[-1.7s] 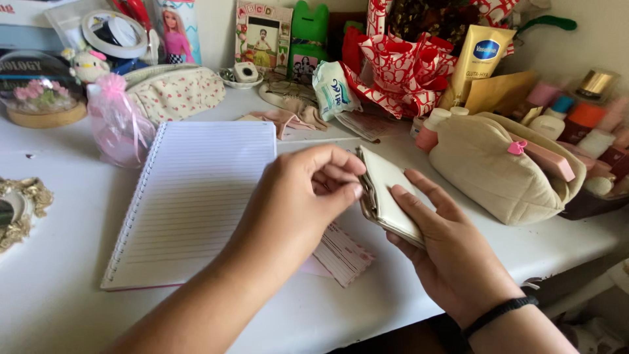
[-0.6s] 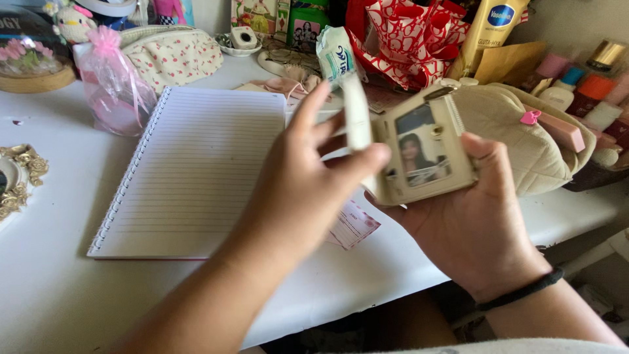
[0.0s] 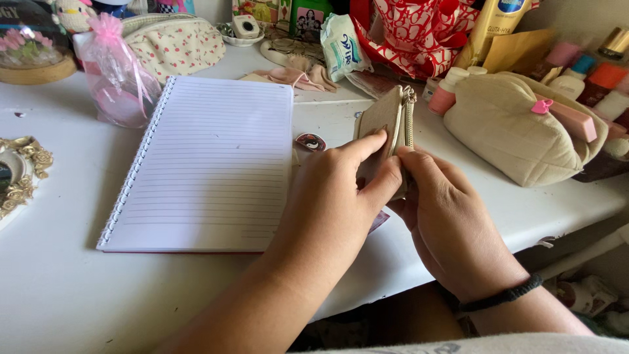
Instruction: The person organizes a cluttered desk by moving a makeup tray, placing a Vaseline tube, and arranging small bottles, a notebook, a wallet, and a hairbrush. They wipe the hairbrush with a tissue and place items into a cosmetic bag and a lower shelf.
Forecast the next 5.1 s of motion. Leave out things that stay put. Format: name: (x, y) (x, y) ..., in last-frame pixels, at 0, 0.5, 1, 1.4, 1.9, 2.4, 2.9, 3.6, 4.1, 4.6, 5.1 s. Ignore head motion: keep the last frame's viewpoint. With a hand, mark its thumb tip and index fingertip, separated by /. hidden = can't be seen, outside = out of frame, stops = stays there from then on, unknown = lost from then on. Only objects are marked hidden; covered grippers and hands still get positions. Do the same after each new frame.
cream wallet: (386, 136) (389, 135) (416, 139) (432, 148) (407, 144) stops
lined spiral notebook: (204, 165) (204, 165) (204, 165) (194, 165) (168, 168) (167, 168) (118, 177) (154, 175) stops
round yin-yang sticker: (310, 143) (310, 143) (310, 143) (308, 142) (306, 141) (305, 140) (341, 140) (329, 190) (330, 195) stops
pink-bordered printed card: (378, 220) (378, 220) (378, 220) (378, 220) (378, 220) (378, 220) (378, 220) (340, 215) (339, 216) (344, 223) (345, 224)
left hand: (397, 162)/(379, 135) (396, 175)/(380, 138) (432, 198)/(417, 136) (347, 154)/(332, 122) (326, 170)/(325, 148) (312, 191)/(312, 180) (258, 110)/(259, 101) (327, 202)/(319, 177) (334, 225)/(321, 155) (339, 225)/(306, 136) (337, 226)/(311, 143)
right hand: (416, 154)/(386, 154) (418, 157)/(387, 154) (447, 137)/(419, 140) (459, 145)/(441, 142) (426, 130)/(446, 117) (304, 152)/(301, 122) (347, 145)/(344, 135) (328, 208)/(333, 176) (331, 210)/(342, 180) (325, 205)/(341, 187) (322, 201)/(336, 181)

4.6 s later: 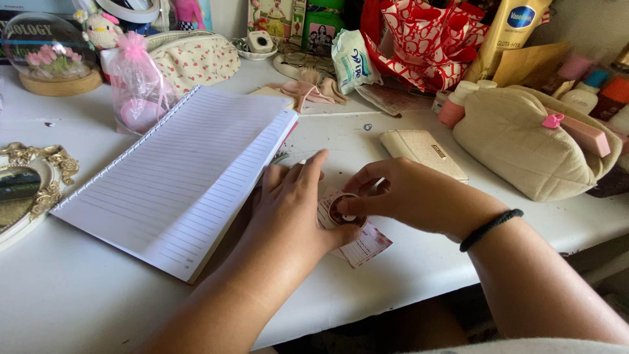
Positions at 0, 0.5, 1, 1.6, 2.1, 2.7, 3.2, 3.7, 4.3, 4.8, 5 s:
round yin-yang sticker: (344, 208) (344, 210) (342, 207) (329, 216) (312, 208) stops
pink-bordered printed card: (358, 234) (358, 235) (357, 235) (357, 240) (350, 230) (327, 223) stops
beige square compact: (272, 95) (272, 95) (272, 95) (272, 95) (272, 95) (309, 123) (337, 144) (411, 160) (469, 186) (501, 201) (558, 184)
left hand: (352, 236)/(321, 149) (351, 237)/(326, 155) (351, 238)/(328, 159) (351, 241)/(329, 158) (346, 228)/(320, 154) (296, 212)/(314, 178) (322, 211)/(325, 187) (370, 211)/(365, 176) (394, 209)/(387, 166) (440, 183)/(443, 172) (470, 181)/(473, 171)
right hand: (339, 216)/(355, 199) (336, 212)/(349, 192) (338, 215)/(352, 189) (328, 213)/(348, 195) (327, 152)/(316, 131) (256, 126)/(255, 107) (326, 173)/(339, 129) (388, 136)/(382, 137) (461, 188)/(461, 153) (502, 182)/(493, 172) (522, 196)/(538, 166)

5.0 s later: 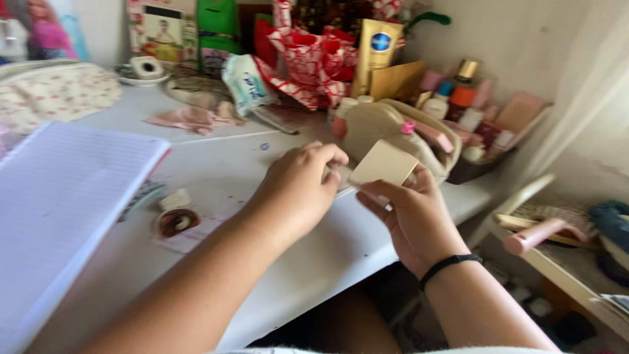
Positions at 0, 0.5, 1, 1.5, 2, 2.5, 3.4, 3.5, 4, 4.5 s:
beige square compact: (383, 169) (441, 123) hidden hidden hidden hidden hidden hidden hidden hidden
metal nail clipper: (300, 219) (300, 219) (300, 219) (287, 207) (409, 198) hidden hidden hidden hidden hidden
left hand: (337, 175)/(339, 166) (368, 128)/(392, 121) (354, 142)/(365, 138) (278, 224)/(286, 200) (387, 220)/(380, 211) (493, 279)/(489, 281) (497, 320)/(493, 317) (498, 316)/(493, 314) (433, 233)/(442, 229) (273, 143)/(274, 129)
right hand: (378, 182)/(391, 155) (438, 142)/(466, 110) (379, 148)/(375, 139) (295, 227)/(300, 206) (405, 202)/(391, 205) (502, 285)/(483, 279) (516, 266)/(500, 262) (513, 263)/(498, 259) (440, 196)/(429, 195) (341, 148)/(331, 146)

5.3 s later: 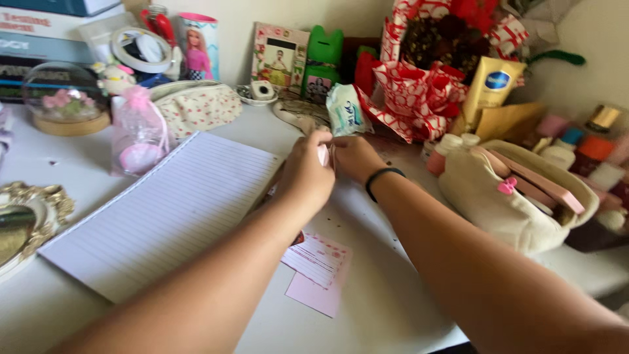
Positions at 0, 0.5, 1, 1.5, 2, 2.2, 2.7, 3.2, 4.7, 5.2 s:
small pink cloth: (325, 154) (329, 167) (330, 172) stops
small wet wipes pack: (347, 110) (342, 107) (334, 120) (411, 195) (550, 296) outside outside hidden outside outside
left hand: (328, 159)/(328, 135) (327, 175)/(328, 153) (334, 131)/(317, 111) (414, 172)/(402, 159) (569, 248)/(544, 214) outside outside outside outside outside
right hand: (329, 150)/(327, 146) (345, 148)/(337, 140) (357, 127)/(351, 128) (450, 175)/(409, 168) (538, 287)/(518, 241) outside/(623, 271) outside outside outside outside

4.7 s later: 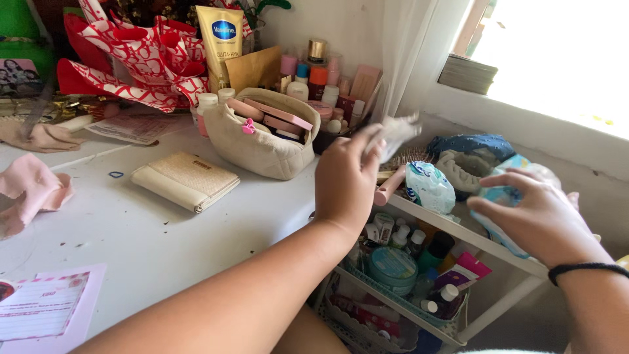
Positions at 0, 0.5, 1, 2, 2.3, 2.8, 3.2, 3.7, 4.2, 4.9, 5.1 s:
blue tissue pack: (516, 202) (529, 207) (529, 207) (529, 207) (529, 207) hidden hidden hidden hidden hidden hidden
bundle of flat paper packets: (393, 135) (410, 145) (389, 156) (403, 153) (399, 159) (383, 172) (371, 182) (371, 182) (371, 182) (371, 182) hidden
clear plastic ruler: (39, 110) (39, 110) (39, 110) (39, 110) hidden hidden hidden hidden hidden (12, 77) outside
left hand: (381, 140)/(377, 126) (396, 166)/(393, 147) (370, 169)/(371, 152) (393, 181)/(396, 159) (385, 179)/(385, 151) (306, 153)/(304, 130) (116, 157)/(118, 128) (165, 143)/(151, 129) (93, 146)/(75, 124) (91, 121)/(77, 129) (98, 111)/(99, 122)
right hand: (468, 206)/(486, 189) (438, 149)/(428, 141) (383, 178)/(399, 146) (406, 179)/(401, 181) (409, 166)/(413, 160) (319, 114)/(325, 95) (168, 153)/(164, 130) (164, 160)/(170, 150) stops

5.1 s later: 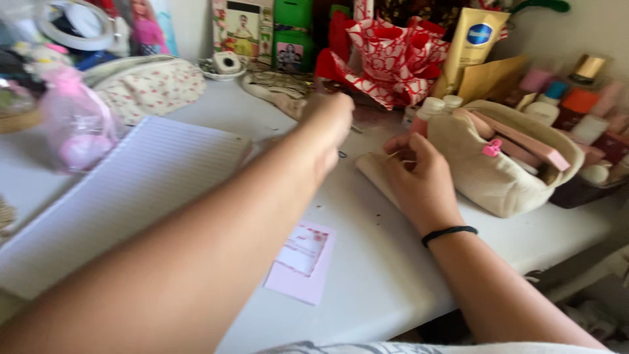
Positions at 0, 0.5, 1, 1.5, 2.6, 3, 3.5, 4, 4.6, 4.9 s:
clear plastic ruler: (320, 90) (368, 155) (257, 219) (67, 181) outside outside outside hidden hidden hidden
left hand: (343, 101)/(335, 109) (338, 212)/(343, 200) (280, 245)/(288, 263) (171, 213)/(200, 213) outside outside outside outside/(3, 2) (10, 6)/outside (19, 51)/(26, 50)
right hand: (387, 157)/(389, 149) (367, 144)/(348, 146) (309, 175)/(283, 177) (197, 166)/(173, 163) (37, 205)/(19, 190) (73, 194)/(60, 182) (112, 189)/(102, 176) (142, 163)/(132, 155) (161, 156)/(148, 149) (195, 156)/(192, 148)

